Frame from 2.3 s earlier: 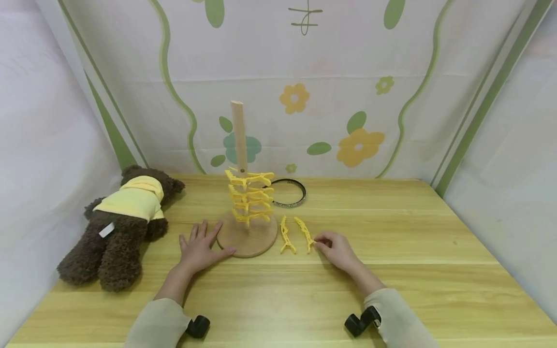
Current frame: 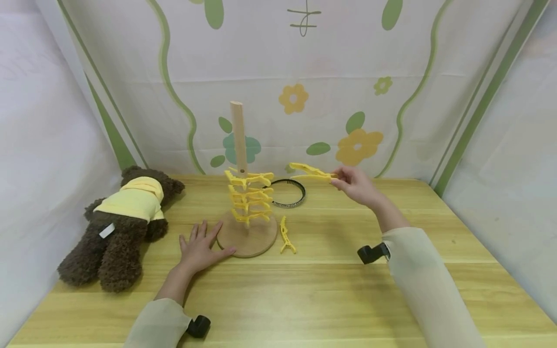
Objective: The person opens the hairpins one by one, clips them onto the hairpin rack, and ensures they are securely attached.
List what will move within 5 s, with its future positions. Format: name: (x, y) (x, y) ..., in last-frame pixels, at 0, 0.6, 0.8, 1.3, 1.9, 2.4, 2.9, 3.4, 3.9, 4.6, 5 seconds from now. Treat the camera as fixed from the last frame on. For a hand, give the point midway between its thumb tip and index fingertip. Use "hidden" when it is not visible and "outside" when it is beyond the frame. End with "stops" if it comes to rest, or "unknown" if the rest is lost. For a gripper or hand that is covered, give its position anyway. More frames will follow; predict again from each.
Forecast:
yellow hair clip: (312, 172) (273, 162) (262, 163) (247, 163) stops
right hand: (330, 181) (290, 168) (277, 168) (264, 168) (262, 169) (261, 168) (283, 175) (291, 216) (287, 242) (301, 241) (306, 240)

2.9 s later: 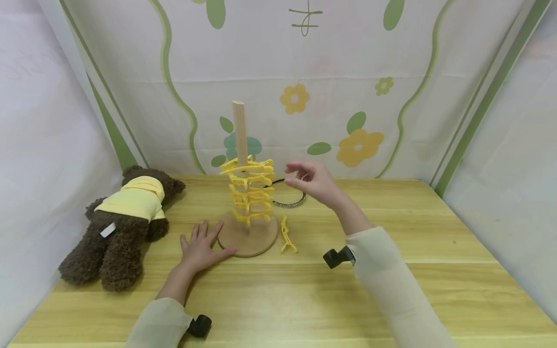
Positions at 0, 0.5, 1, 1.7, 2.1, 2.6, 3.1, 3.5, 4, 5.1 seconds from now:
yellow hair clip: (286, 235) (286, 235) (286, 234) (290, 233) (294, 231) (296, 231) (306, 231) (328, 217) (335, 172) hidden
right hand: (284, 174) (292, 216) (288, 242) (301, 241) (307, 240) (310, 241) (320, 236) (346, 219) (356, 177) unknown

